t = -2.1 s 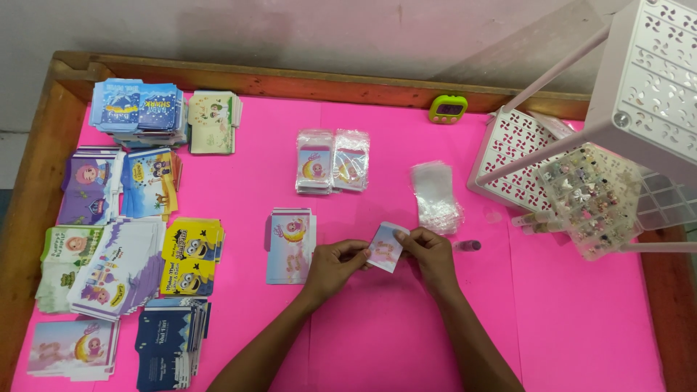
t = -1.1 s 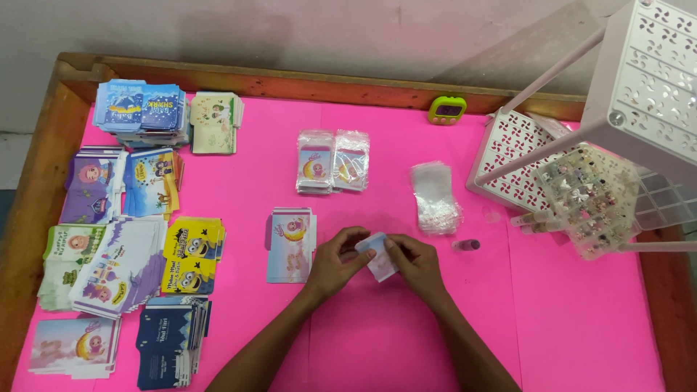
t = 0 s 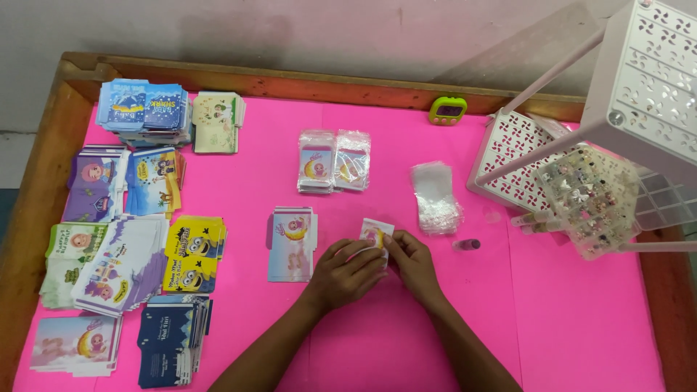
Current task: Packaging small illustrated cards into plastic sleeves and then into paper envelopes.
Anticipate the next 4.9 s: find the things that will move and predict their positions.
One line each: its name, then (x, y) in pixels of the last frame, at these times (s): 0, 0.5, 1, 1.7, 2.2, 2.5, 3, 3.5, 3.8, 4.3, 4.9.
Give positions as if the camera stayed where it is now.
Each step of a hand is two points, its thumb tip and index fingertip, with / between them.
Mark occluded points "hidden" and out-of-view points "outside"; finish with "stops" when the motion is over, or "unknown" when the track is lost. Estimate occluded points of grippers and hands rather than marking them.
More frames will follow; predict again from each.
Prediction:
folded moon-print paper envelope: (375, 241) (372, 259) (378, 259) (372, 269) (373, 280) (344, 241) (370, 255) (371, 259) (372, 255) (375, 252) (367, 267)
left hand: (385, 268)/(384, 258) (372, 249)/(367, 233) (369, 247)/(365, 243) (365, 244)/(367, 242) (367, 251)/(370, 249) (325, 220)/(329, 219) (349, 230)/(356, 229) (359, 240)/(361, 242) (354, 236)/(359, 239) (364, 248)/(362, 239) (365, 246)/(365, 243)
right hand: (388, 240)/(381, 248) (385, 244)/(378, 256) (386, 242)/(382, 250) (377, 250)/(374, 257) (377, 254)/(376, 262) (394, 252)/(393, 257) (377, 249)/(376, 247) (375, 253)/(377, 254) (378, 250)/(380, 250) (378, 249)/(380, 249) (367, 259)/(370, 260)

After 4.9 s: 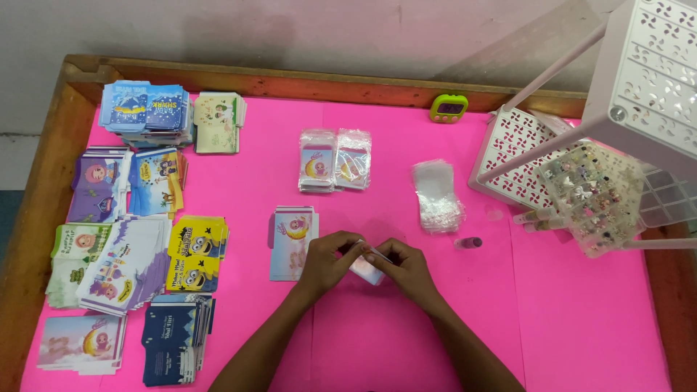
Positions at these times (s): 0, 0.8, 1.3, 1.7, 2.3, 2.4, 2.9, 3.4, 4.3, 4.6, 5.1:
folded moon-print paper envelope: (368, 267) (366, 268) (368, 273) (360, 258) (362, 250) (372, 252) (370, 247) (376, 240) (375, 247) (371, 237) (367, 260)
left hand: (365, 245)/(366, 243) (362, 244)/(363, 244) (365, 249)/(366, 248) (351, 234)/(352, 234) (352, 232)/(352, 233) (354, 240)/(355, 239) (356, 235)/(358, 232) (357, 236)/(358, 236) (360, 240)/(360, 242) (356, 235)/(354, 229) (360, 246)/(367, 232)
right hand: (368, 259)/(371, 259) (377, 252)/(372, 261) (378, 257)/(375, 265) (387, 258)/(385, 263) (381, 242)/(382, 248) (387, 236)/(382, 241) (382, 240)/(382, 233) (378, 239)/(384, 248) (382, 240)/(380, 242) (375, 247)/(374, 247) (406, 222)/(411, 207)

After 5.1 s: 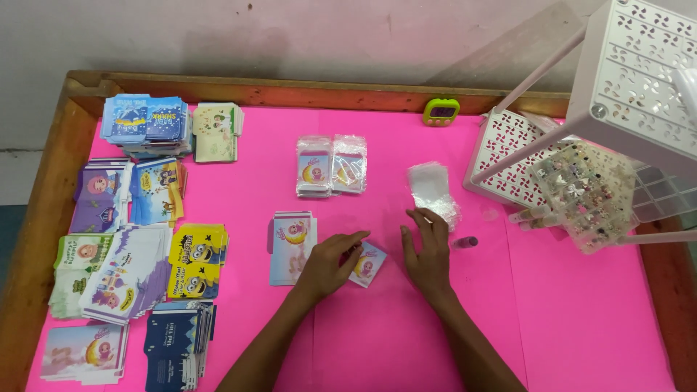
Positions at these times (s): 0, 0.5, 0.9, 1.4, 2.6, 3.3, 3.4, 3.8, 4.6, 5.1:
folded moon-print paper envelope: (366, 264) (376, 259) (373, 254) (370, 253) (393, 233) (381, 239) (383, 237) (392, 231) (372, 249) (363, 233)
clear plastic sleeve: hidden (431, 194) (431, 195) (348, 226) (338, 227) (331, 228) (332, 228) (332, 228) (351, 236) (355, 227)
left hand: (359, 250)/(366, 235) (375, 266)/(383, 255) (374, 261)/(384, 258) (345, 234)/(328, 206) (343, 232)/(341, 226) (344, 230)/(331, 220) (347, 229)/(334, 220) (344, 227)/(336, 217) (354, 238)/(347, 221) (348, 234)/(339, 215)
right hand: (404, 225)/(409, 210) (398, 227)/(422, 208) (397, 224)/(428, 201) (362, 266)/(358, 240) (396, 234)/(406, 216) (386, 239)/(395, 220) (386, 238)/(397, 220) (398, 232)/(405, 217) (382, 248)/(383, 236) (379, 248)/(378, 238)

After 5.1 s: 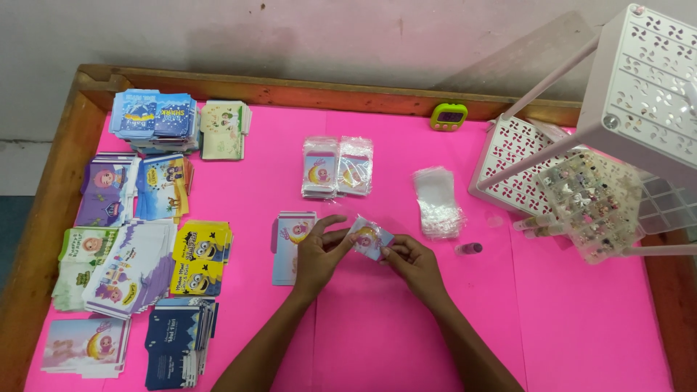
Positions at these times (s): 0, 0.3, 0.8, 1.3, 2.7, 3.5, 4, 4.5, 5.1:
folded moon-print paper envelope: (369, 237) (362, 240) (374, 235) (372, 235) (379, 239) (368, 244) (352, 223) (374, 228) (378, 228)
clear plastic sleeve: (360, 231) (360, 236) (375, 233) (374, 234) (382, 241) (370, 244) (353, 220) (374, 224) (378, 223)
left hand: (354, 238)/(345, 219) (374, 254)/(358, 228) (357, 241)/(354, 238) (360, 241)/(357, 238) (354, 239)/(355, 237) (355, 242)/(355, 235) (353, 240)/(344, 224) (365, 248)/(360, 247) (368, 246)/(365, 247)
right hand: (385, 252)/(384, 242) (381, 254)/(382, 245) (388, 249)/(393, 247) (385, 248)/(390, 248) (387, 249)/(398, 250) (390, 246)/(394, 247) (404, 237)/(395, 232) (385, 248)/(388, 243) (389, 249)/(399, 233)

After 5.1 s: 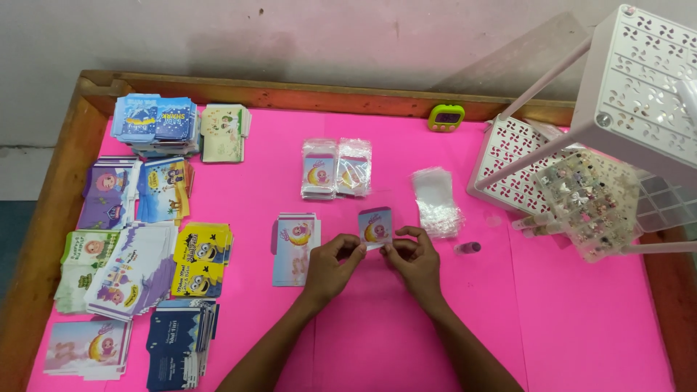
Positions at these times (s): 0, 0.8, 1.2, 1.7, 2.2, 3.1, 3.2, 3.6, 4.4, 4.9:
folded moon-print paper envelope: (376, 228) (380, 205) (359, 176) stops
clear plastic sleeve: (376, 223) (381, 201) (359, 170) stops
unfolded moon-print envelope sheet: (295, 252) (295, 252) (295, 252) (295, 252) (293, 253) (296, 253) (296, 251) (360, 240) (372, 253) (373, 245)
left hand: (366, 247)/(363, 247) (375, 255)/(371, 258) (378, 264)/(376, 263) (372, 255)/(370, 254) (305, 231)/(298, 208) (297, 223)/(297, 219) (299, 216)/(296, 214) (369, 254)/(368, 259) (374, 265)/(373, 255) (377, 257)/(373, 239)
right hand: (388, 249)/(398, 233) (391, 225)/(400, 218) (370, 195)/(380, 188) (378, 191)/(381, 191) (388, 256)/(385, 252) (385, 257)/(381, 253) (384, 257)/(382, 253) (396, 246)/(393, 240) (383, 257)/(388, 244) (455, 242)/(507, 239)

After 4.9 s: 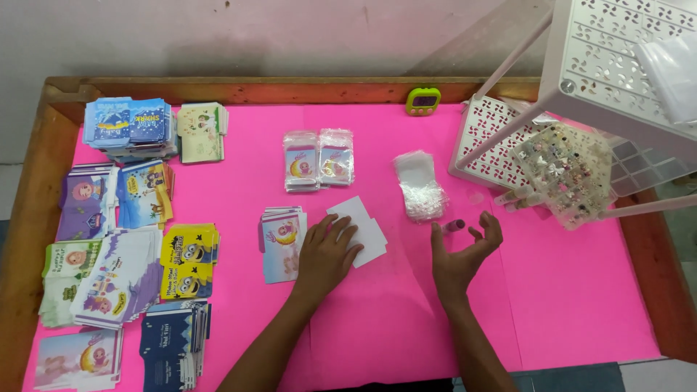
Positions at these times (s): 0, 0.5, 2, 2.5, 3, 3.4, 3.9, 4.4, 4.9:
small purple glue stick: (453, 226) (401, 248) (382, 234) (383, 234) (384, 264) (396, 257) (392, 246) (389, 239) (394, 250)
right hand: (435, 223)/(483, 215) (391, 253)/(401, 243) (373, 233)/(381, 228) (374, 233)/(382, 227) (377, 263)/(383, 259) (389, 257)/(397, 253) (383, 245)/(390, 240) (379, 238)/(387, 233) (386, 250)/(393, 245)

